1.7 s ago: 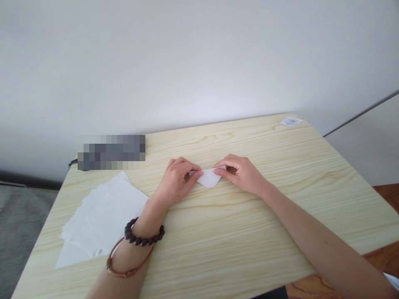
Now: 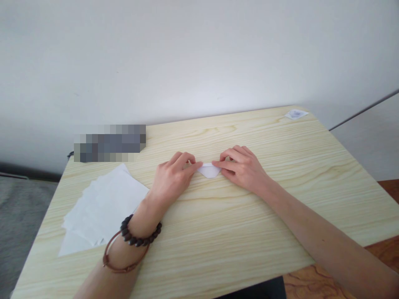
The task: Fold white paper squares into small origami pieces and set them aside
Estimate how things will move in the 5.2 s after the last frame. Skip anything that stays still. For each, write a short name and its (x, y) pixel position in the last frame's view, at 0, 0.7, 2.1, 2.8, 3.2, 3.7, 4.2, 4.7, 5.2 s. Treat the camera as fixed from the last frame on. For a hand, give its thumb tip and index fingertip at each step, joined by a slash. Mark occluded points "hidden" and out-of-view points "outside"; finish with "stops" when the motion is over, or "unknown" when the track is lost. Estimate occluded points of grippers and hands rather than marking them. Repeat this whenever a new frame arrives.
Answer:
white folded origami paper: (209, 169) (210, 171) (211, 175) (212, 175) (211, 174) (210, 171) (211, 175) (209, 169) (212, 178)
left hand: (193, 168)/(201, 166) (194, 174)/(201, 167) (208, 169)/(210, 172) (202, 168)/(203, 177) (201, 168)/(200, 178) (188, 158)/(186, 178) (204, 170)/(202, 174) (200, 166)/(201, 171) (205, 171)/(202, 180)
right hand: (219, 166)/(214, 166) (224, 168)/(221, 172) (214, 169)/(217, 175) (220, 169)/(237, 176) (222, 167)/(231, 178) (224, 164)/(232, 177) (220, 170)/(233, 179) (224, 160)/(226, 171) (219, 170)/(225, 178)

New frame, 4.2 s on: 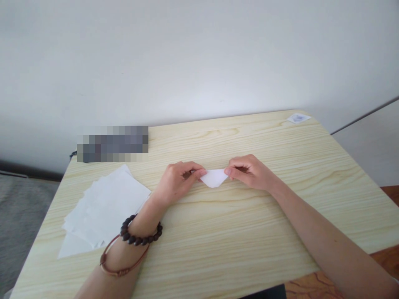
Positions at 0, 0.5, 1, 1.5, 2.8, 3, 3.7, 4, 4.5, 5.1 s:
white folded origami paper: (214, 177) (212, 171) (215, 180) (218, 185) (210, 166) (208, 170) (208, 169) (206, 170) (210, 166) (201, 169)
left hand: (207, 172)/(205, 176) (203, 168)/(204, 173) (208, 173)/(205, 182) (213, 177)/(211, 184) (208, 173)/(207, 174) (210, 175)/(209, 169) (206, 172)/(208, 170) (210, 175)/(210, 172) (203, 168)/(207, 169) (208, 170)/(208, 169)
right hand: (223, 172)/(236, 182) (228, 162)/(229, 174) (222, 172)/(228, 181) (218, 176)/(229, 184) (222, 166)/(218, 165) (220, 171)/(225, 168) (221, 171)/(221, 170) (220, 169)/(223, 168) (219, 171)/(219, 168) (222, 167)/(224, 167)

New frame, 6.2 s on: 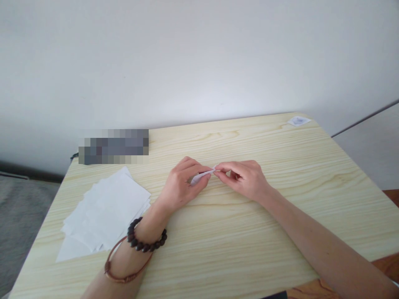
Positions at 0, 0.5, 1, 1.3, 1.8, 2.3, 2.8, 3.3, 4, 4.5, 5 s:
white folded origami paper: (201, 175) (201, 175) (202, 174) (202, 175) (202, 174) (200, 176) (199, 178) (198, 181) (194, 194) (194, 197) (199, 186)
left hand: (210, 175)/(214, 172) (209, 175)/(212, 173) (209, 174)/(212, 172) (210, 174)/(213, 174) (210, 175)/(211, 174) (211, 179)/(212, 175) (214, 178)/(213, 176) (212, 178)/(213, 181) (213, 181)/(209, 190) (214, 184)/(208, 195) (214, 182)/(213, 188)
right hand: (218, 172)/(216, 172) (218, 174)/(218, 176) (218, 173)/(218, 174) (217, 174)/(218, 173) (217, 177)/(212, 176) (217, 178)/(213, 177) (220, 177)/(217, 178) (218, 179)/(217, 179) (217, 185)/(213, 184) (219, 188)/(214, 189) (218, 184)/(220, 189)

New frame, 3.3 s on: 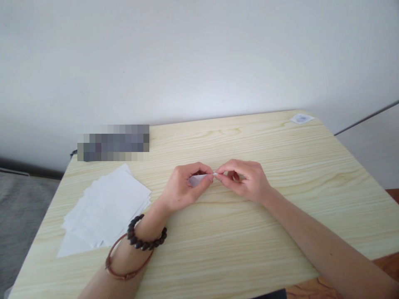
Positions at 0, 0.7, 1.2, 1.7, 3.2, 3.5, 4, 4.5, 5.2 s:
white folded origami paper: (198, 179) (194, 192) (194, 194) (199, 184) (223, 171) stops
left hand: (213, 176)/(214, 179) (213, 179)/(210, 188) (214, 182)/(209, 193) (214, 180)/(214, 186) (211, 170)/(206, 169) (211, 170)/(208, 170) (210, 169)/(205, 166) (209, 168)/(208, 167) (209, 170)/(206, 171)
right hand: (219, 177)/(218, 177) (218, 183)/(214, 182) (219, 186)/(215, 187) (218, 182)/(220, 187) (223, 175)/(221, 172) (225, 174)/(220, 172) (224, 174)/(221, 171) (224, 173)/(221, 172) (226, 172)/(220, 172)

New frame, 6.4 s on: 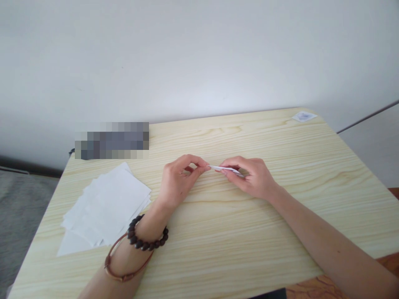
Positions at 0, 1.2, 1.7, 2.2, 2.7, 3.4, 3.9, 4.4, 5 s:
white folded origami paper: (225, 169) (230, 168) (229, 167) (229, 164) (216, 153) (215, 158) (215, 160) stops
left hand: (207, 165)/(207, 167) (212, 172)/(215, 175) (207, 167)/(211, 172) (211, 166)/(212, 171) (201, 157)/(201, 166) (201, 162)/(197, 173) (200, 165)/(198, 182) (200, 166)/(201, 180) (199, 165)/(198, 185)
right hand: (224, 173)/(220, 170) (222, 172)/(223, 169) (221, 170)/(222, 167) (221, 169)/(223, 166) (231, 156)/(224, 165) (228, 162)/(225, 172) (230, 164)/(230, 178) (229, 165)/(233, 180) (228, 166)/(234, 180)

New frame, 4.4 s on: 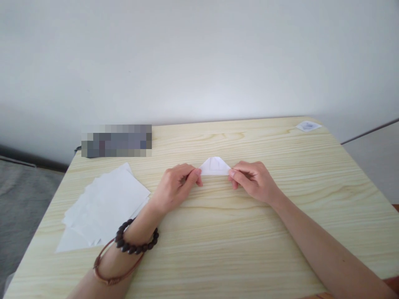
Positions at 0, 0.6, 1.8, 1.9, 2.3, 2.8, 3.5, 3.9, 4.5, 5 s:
white folded origami paper: (215, 166) (215, 168) (211, 176) (210, 177) (209, 178) (208, 179) (210, 179) (213, 179) (215, 179) (209, 179)
left hand: (200, 171)/(201, 185) (199, 171)/(198, 190) (212, 186)/(210, 169) (213, 187)/(211, 169) (212, 187)/(211, 171) (212, 191)/(207, 173) (214, 187)/(209, 173) (213, 185)/(208, 173) (209, 182)/(211, 169) (204, 177)/(210, 174)
right hand: (229, 172)/(233, 188) (229, 173)/(234, 187) (220, 190)/(221, 173) (220, 189)/(221, 173) (220, 187)/(225, 180) (219, 187)/(222, 181) (220, 190)/(225, 185) (225, 181)/(224, 179) (219, 176)/(228, 189) (219, 180)/(224, 192)

